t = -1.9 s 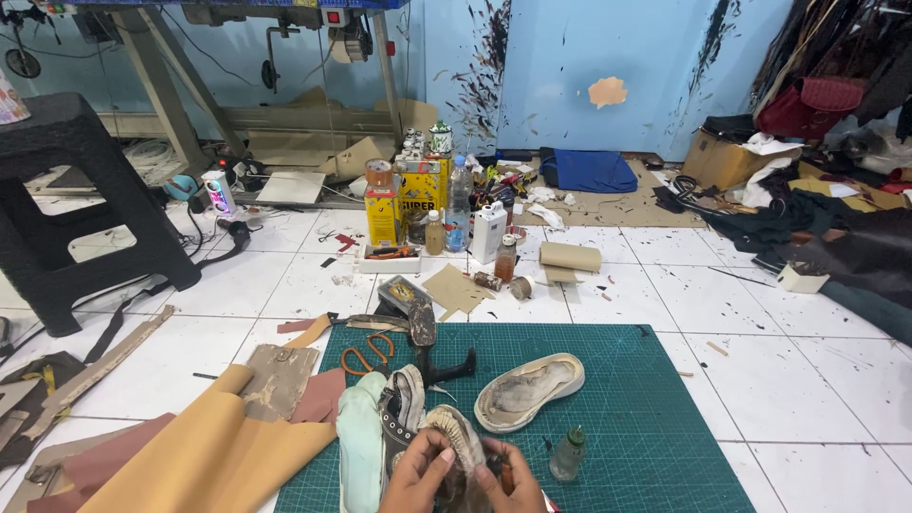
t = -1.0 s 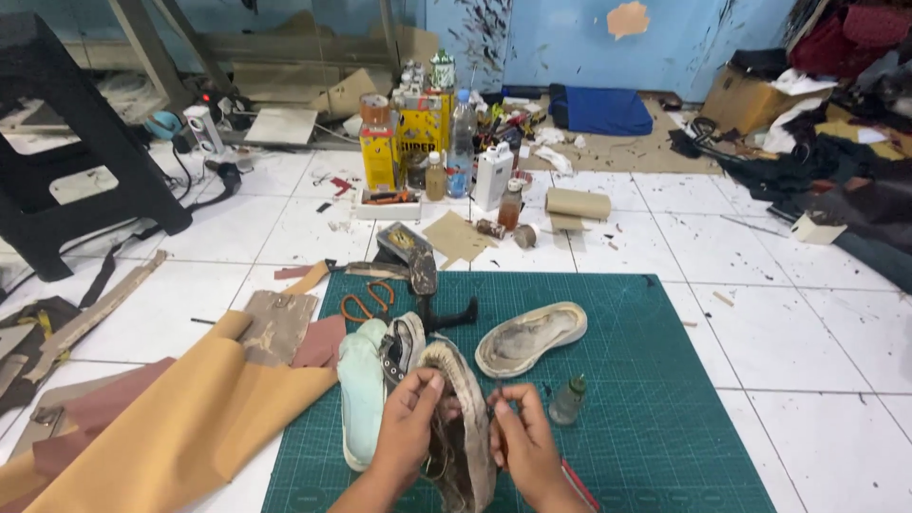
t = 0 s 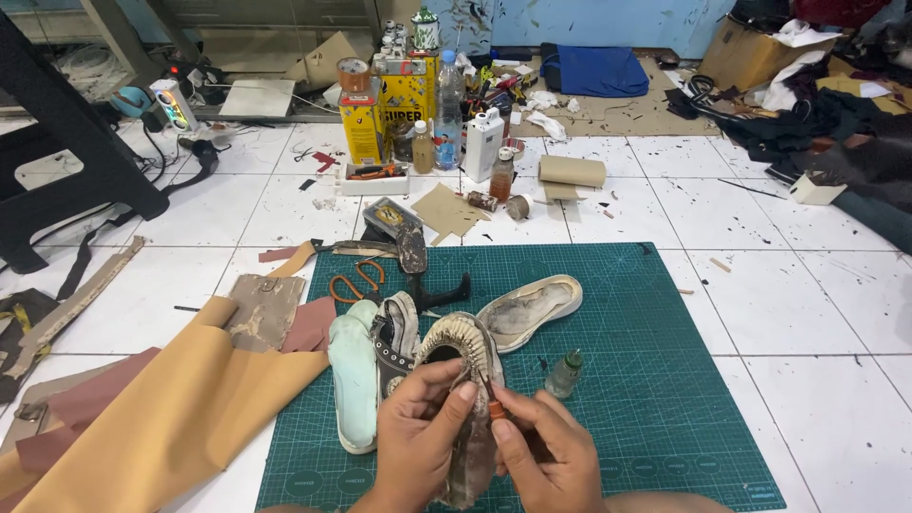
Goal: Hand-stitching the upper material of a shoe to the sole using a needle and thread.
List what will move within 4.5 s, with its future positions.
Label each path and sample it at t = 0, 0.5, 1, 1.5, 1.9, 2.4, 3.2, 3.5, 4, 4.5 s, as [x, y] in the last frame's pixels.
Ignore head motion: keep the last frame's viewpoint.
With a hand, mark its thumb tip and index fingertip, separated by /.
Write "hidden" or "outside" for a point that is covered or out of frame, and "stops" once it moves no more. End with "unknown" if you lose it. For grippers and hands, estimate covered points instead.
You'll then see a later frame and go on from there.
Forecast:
worn canvas sneaker upper without sole: [463, 403] [464, 402] [464, 407] [474, 418] [492, 434] [477, 413] [470, 421] [476, 427] [448, 389] [447, 391]
orange-handled seam ripper: [494, 408] [496, 412] [493, 413] [500, 415] [516, 418] [535, 422] [532, 418] [545, 410] [499, 412] hidden
left hand: [470, 390]/[464, 364] [471, 399]/[462, 367] [458, 395]/[463, 377] [474, 410]/[480, 395] [493, 423]/[499, 425] [468, 409]/[471, 401] [449, 401]/[457, 418] [449, 393]/[473, 400] [463, 404]/[458, 394] [457, 403]/[461, 397]
right hand: [502, 424]/[497, 384] [504, 429]/[499, 388] [501, 430]/[496, 389] [506, 431]/[504, 413] [586, 373]/[585, 374] [490, 426]/[508, 399] [510, 411]/[513, 411] [520, 404]/[517, 403] [505, 427]/[491, 388] [493, 430]/[482, 397]

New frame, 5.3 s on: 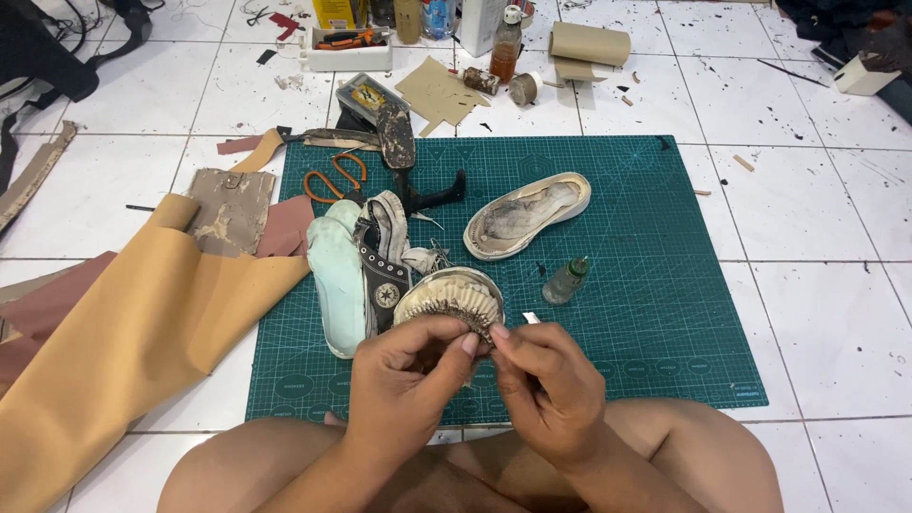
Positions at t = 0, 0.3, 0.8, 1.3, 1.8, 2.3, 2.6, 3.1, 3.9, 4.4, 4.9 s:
worn canvas sneaker upper without sole: [449, 316] [447, 325] [442, 335] [461, 398] [460, 406] [459, 372] [461, 375] [478, 385] [476, 326] [486, 344] [488, 368]
orange-handled seam ripper: hidden hidden [513, 355] [491, 372] hidden hidden hidden hidden [530, 341] [521, 345] [529, 345]
left hand: [472, 341]/[474, 338] [473, 351]/[476, 353] [472, 384]/[457, 371] [466, 371]/[485, 314] [482, 329]/[478, 317] [472, 298]/[456, 303] [470, 294]/[456, 303] [473, 308]/[466, 315] [468, 336]/[469, 281] [466, 329]/[472, 291] [454, 327]/[439, 272]
right hand: [499, 359]/[496, 337] [509, 366]/[498, 341] [519, 370]/[521, 359] [498, 382]/[502, 374] [502, 340]/[505, 344] [486, 302]/[483, 309] [481, 298]/[480, 304] [480, 314]/[481, 308] [493, 342]/[492, 327] [487, 337]/[491, 310] [487, 339]/[502, 314]

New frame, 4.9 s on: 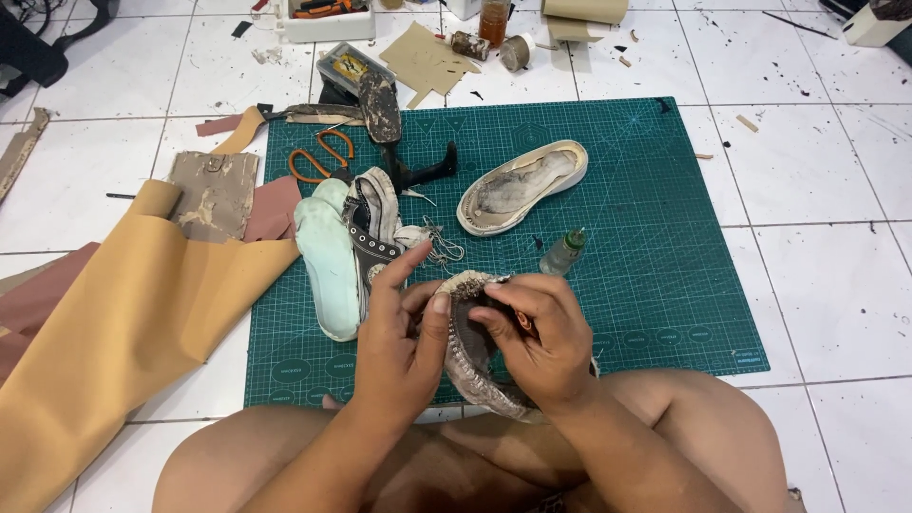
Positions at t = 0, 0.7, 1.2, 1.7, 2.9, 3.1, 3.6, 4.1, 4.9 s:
worn canvas sneaker upper without sole: [480, 346] [478, 355] [450, 359] [455, 333] [457, 364] [455, 367] [483, 389] [473, 398] [468, 400]
orange-handled seam ripper: [523, 321] [515, 324] [524, 315] [518, 286] [513, 293] [512, 292] [537, 301] [545, 344] [525, 321]
left hand: [443, 305]/[426, 249] [434, 297]/[463, 279] [419, 293]/[441, 292] [448, 289]/[448, 288] [423, 274]/[425, 269] [416, 272]/[416, 265] [450, 332]/[453, 308] [455, 373]/[435, 296] [466, 363]/[449, 298]
right hand: [479, 316]/[493, 290] [493, 304]/[488, 307] [473, 330]/[480, 289] [488, 291]/[489, 276] [485, 288]/[477, 306] [485, 284]/[479, 305] [507, 297]/[497, 314] [498, 354]/[488, 328] [494, 325]/[494, 340]

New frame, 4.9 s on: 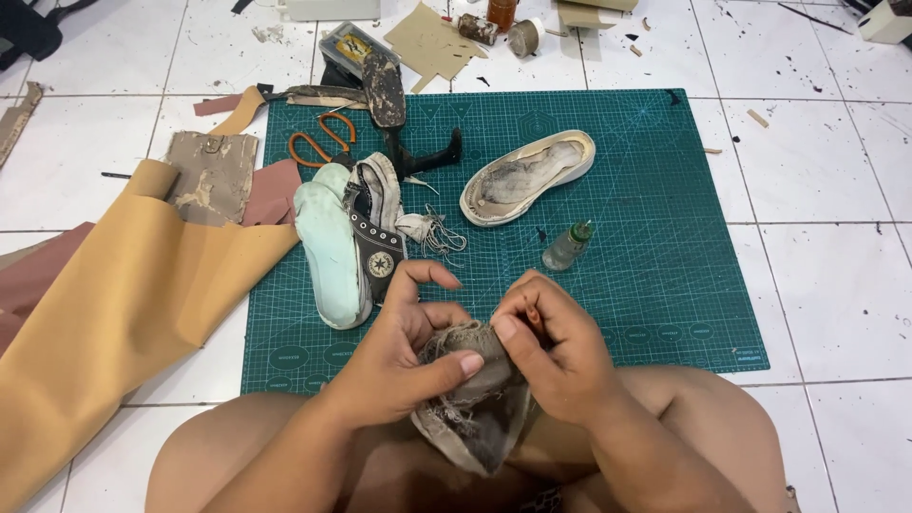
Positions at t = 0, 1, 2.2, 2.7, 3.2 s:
worn canvas sneaker upper without sole: [473, 396] [460, 327] [458, 335] [457, 342] [454, 329]
orange-handled seam ripper: [533, 316] [562, 302] hidden hidden hidden
left hand: [472, 358]/[455, 290] [429, 312]/[418, 255] unknown
right hand: [502, 320]/[501, 335] [519, 298]/[515, 269] [464, 289]/[471, 292] [464, 293]/[476, 301] [461, 289]/[468, 295]

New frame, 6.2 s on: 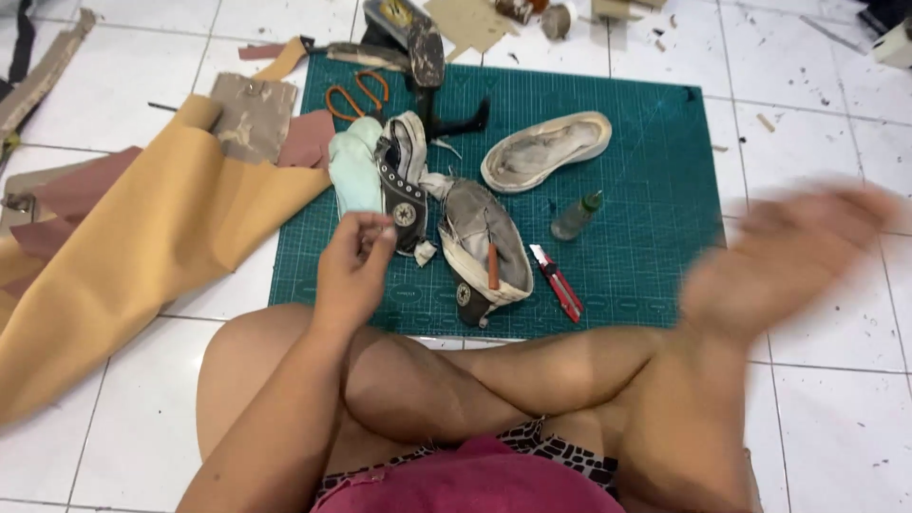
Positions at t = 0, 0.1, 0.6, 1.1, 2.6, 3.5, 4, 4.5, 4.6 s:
worn canvas sneaker upper without sole: [482, 249] [482, 249] [482, 249] [482, 249] [483, 226] [506, 231] [480, 226] stops
orange-handled seam ripper: [493, 265] [493, 265] [493, 265] hidden [567, 179] [595, 168] [548, 205] hidden hidden
left hand: [389, 230]/[391, 222] [415, 210]/[416, 202] [460, 226]/[459, 222] [452, 220]/[452, 215] [425, 188]/[439, 206] [443, 241]/[446, 223] [464, 236]/[472, 195] [451, 234]/[471, 195] [449, 242]/[471, 202]
right hand: [793, 217]/[770, 213] [629, 173]/[622, 168] [488, 247]/[497, 246] [511, 226]/[516, 215] [538, 178]/[547, 147] [578, 173]/[566, 164] [526, 203]/[513, 182] [509, 212]/[499, 178] [507, 214]/[499, 182]

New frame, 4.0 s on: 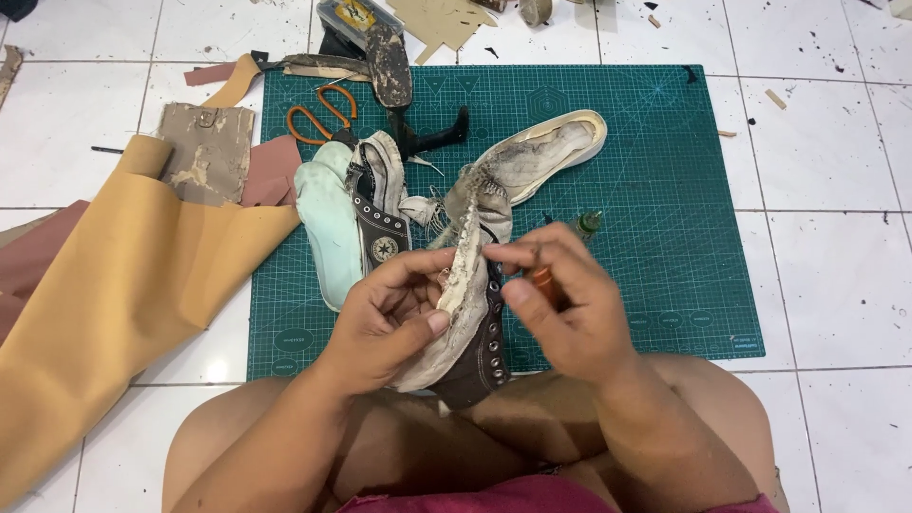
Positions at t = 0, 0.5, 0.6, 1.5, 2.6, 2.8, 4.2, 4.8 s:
worn canvas sneaker upper without sole: [463, 302] [463, 314] [463, 310] [453, 294] [456, 294] [460, 297] [455, 293] [473, 280]
left hand: [446, 316]/[451, 260] [428, 318]/[450, 262] [428, 325]/[451, 268] [428, 286]/[427, 260] [437, 303]/[438, 276] [464, 313]/[467, 294] [438, 302]/[440, 274] [459, 301]/[470, 277]
right hand: [517, 277]/[498, 248] [496, 294]/[480, 257] [494, 296]/[480, 262] [483, 293]/[456, 269] [489, 298]/[459, 282] [492, 294]/[465, 282] [494, 300]/[463, 285] [525, 265]/[533, 238]

